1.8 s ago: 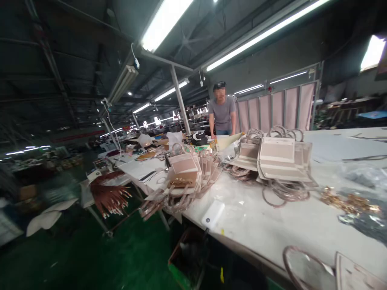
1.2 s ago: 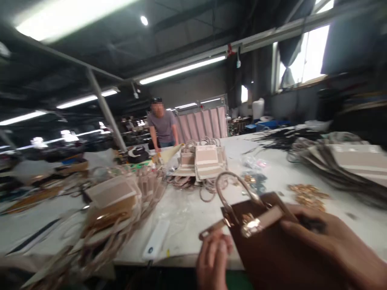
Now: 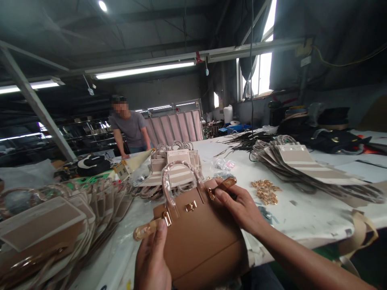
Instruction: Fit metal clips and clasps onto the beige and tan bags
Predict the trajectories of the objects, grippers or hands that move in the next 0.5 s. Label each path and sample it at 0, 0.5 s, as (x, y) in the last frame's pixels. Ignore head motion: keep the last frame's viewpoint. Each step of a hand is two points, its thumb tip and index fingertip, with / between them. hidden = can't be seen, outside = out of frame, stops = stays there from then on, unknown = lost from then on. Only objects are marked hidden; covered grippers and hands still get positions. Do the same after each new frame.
tan and beige bag panel with handle and gold clasps: (200, 238) (205, 247)

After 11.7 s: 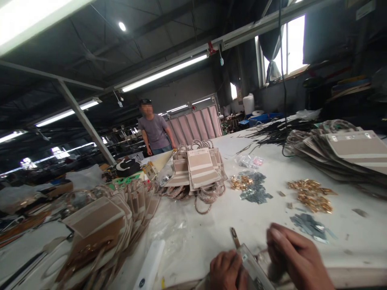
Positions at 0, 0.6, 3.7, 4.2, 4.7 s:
tan and beige bag panel with handle and gold clasps: (257, 275) outside outside (265, 274) (235, 256)
left hand: (239, 267)/(238, 254) (242, 260)/(239, 247) outside/(193, 245) unknown
right hand: (266, 230)/(275, 252) (232, 219)/(245, 239) outside outside/(201, 286) outside/(205, 270)

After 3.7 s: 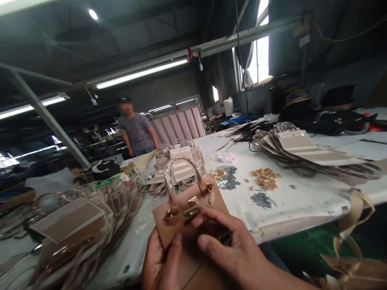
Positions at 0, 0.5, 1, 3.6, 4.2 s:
tan and beige bag panel with handle and gold clasps: (192, 238) (212, 218) (198, 215) (210, 228) (234, 243)
right hand: (196, 240)/(191, 221) outside/(171, 227) (180, 258)/(173, 216) (218, 230)/(209, 225) (221, 228)/(220, 223)

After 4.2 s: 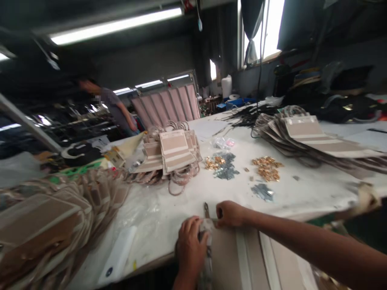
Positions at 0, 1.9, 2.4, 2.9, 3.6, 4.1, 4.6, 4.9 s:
tan and beige bag panel with handle and gold clasps: (245, 259) (236, 243) (234, 240) (261, 255) (255, 266) (227, 240) (244, 277) (255, 287)
left hand: (207, 244)/(208, 229) (213, 257)/(209, 238) (210, 247)/(209, 236) (213, 254)/(211, 236) (207, 248)/(211, 233) (219, 255)/(212, 242) (208, 254)/(210, 237) (210, 249)/(211, 232)

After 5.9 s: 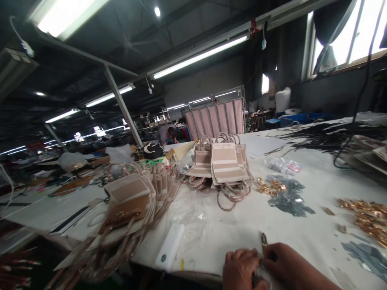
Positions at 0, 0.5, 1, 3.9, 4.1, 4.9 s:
tan and beige bag panel with handle and gold clasps: (275, 282) (272, 281) (273, 289) outside outside outside
left hand: outside/(264, 260) outside/(263, 261) (269, 288)/(265, 269) unknown
right hand: (267, 264)/(268, 269) (267, 263)/(268, 271) (267, 265)/(266, 268) (275, 260)/(269, 260) (277, 260)/(271, 260) (281, 257)/(280, 260)

